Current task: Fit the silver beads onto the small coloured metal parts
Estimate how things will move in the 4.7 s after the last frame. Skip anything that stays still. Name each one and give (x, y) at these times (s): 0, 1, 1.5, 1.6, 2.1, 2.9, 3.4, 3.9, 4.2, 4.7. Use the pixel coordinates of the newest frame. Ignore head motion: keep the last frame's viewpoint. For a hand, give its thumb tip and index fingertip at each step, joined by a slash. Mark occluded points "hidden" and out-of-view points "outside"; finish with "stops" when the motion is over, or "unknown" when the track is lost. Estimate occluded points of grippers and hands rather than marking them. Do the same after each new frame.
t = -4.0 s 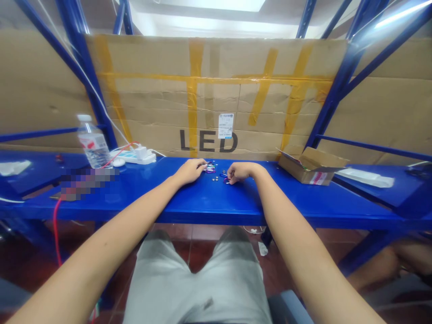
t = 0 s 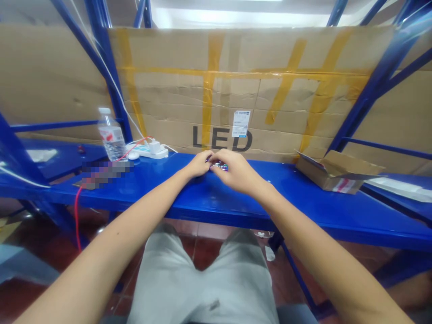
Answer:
left hand: (212, 163)/(215, 160) (197, 136)/(217, 148) (202, 138)/(218, 152) (202, 139)/(218, 153) (204, 142)/(219, 151) (202, 141)/(219, 152) stops

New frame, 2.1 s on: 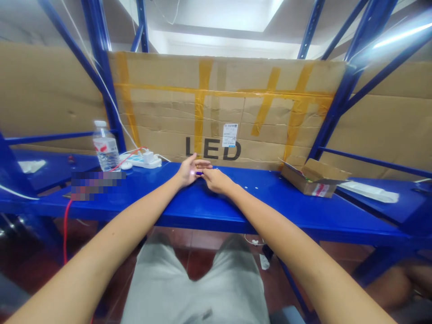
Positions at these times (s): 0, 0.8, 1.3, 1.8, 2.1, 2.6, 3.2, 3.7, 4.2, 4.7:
purple metal mini laser pointer: (199, 175) (200, 173) (200, 173) (200, 172) (200, 172) (200, 171) (200, 173) (200, 174) (207, 169) (207, 175)
left hand: (196, 153)/(210, 161) (194, 152)/(210, 162) (194, 152)/(210, 162) (194, 151)/(212, 162) (193, 151)/(210, 162) (192, 150)/(210, 161) (192, 151)/(209, 162) (192, 150)/(209, 161) (203, 159)/(205, 164) (202, 174)/(203, 174)
right hand: (202, 175)/(198, 175) (202, 175)/(199, 175) (202, 175)/(200, 175) (203, 175)/(201, 176) (202, 175)/(201, 176) (203, 174)/(199, 171) (203, 174)/(199, 174) (203, 175)/(199, 175) (209, 171)/(208, 172) (215, 174)/(212, 174)

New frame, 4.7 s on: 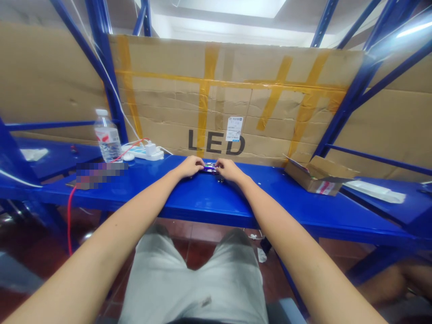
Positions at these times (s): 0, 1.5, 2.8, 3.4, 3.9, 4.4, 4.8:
blue metal mini laser pointer: hidden (211, 161) (221, 161) (222, 163) (217, 163) stops
left hand: (204, 167)/(205, 168) (209, 166)/(206, 163) (211, 180)/(211, 180) (214, 172)/(213, 172) (214, 167)/(212, 165) (214, 167)/(215, 166) (216, 167)/(217, 166)

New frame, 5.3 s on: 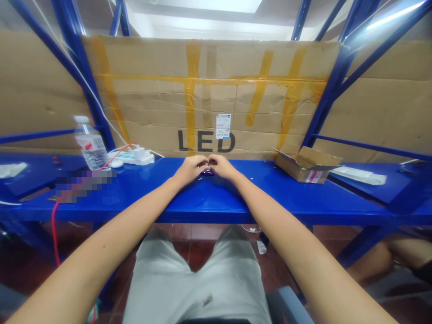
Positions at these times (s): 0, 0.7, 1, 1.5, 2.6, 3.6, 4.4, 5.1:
right hand: (211, 168)/(209, 166) (212, 166)/(209, 164) (212, 166)/(209, 163) (211, 166)/(209, 163) (214, 161)/(209, 159) stops

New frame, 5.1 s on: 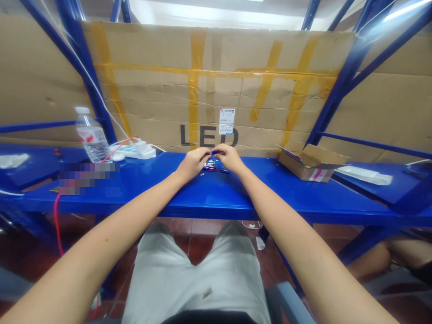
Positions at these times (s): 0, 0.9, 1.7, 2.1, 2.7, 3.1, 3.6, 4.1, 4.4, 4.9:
blue metal mini laser pointer: (214, 153) (214, 153) (214, 153) (216, 150) (215, 152) (216, 151) (214, 153) (209, 154) (206, 159) hidden
left hand: (208, 155)/(212, 155) (208, 154)/(211, 153) (208, 155)/(211, 154) (209, 157)/(213, 153) (209, 156)/(212, 152) (211, 158)/(215, 152) (209, 156)/(210, 154) (208, 156)/(211, 155) (209, 158)/(210, 159) (204, 174)/(203, 175)
right hand: (216, 156)/(210, 153) (216, 156)/(209, 153) (216, 156)/(210, 153) (219, 151)/(212, 151) (216, 154)/(210, 152) (217, 153)/(211, 151) (215, 156)/(210, 154) (209, 161)/(207, 160) (207, 167)/(207, 165) (211, 172)/(209, 169)

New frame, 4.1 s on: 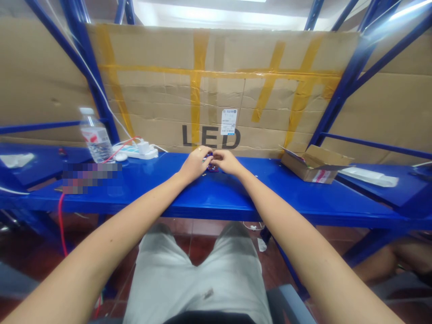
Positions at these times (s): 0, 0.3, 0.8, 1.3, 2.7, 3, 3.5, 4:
left hand: (210, 157)/(212, 155) (211, 159)/(212, 160) (206, 174)/(204, 176) (204, 175)/(204, 175) (212, 163)/(216, 163) (213, 165)/(216, 165) (203, 171)/(205, 171) (199, 174)/(201, 174)
right hand: (211, 162)/(209, 161) (209, 168)/(209, 166) (213, 172)/(211, 170) (214, 175)/(209, 173) (217, 167)/(212, 168) stops

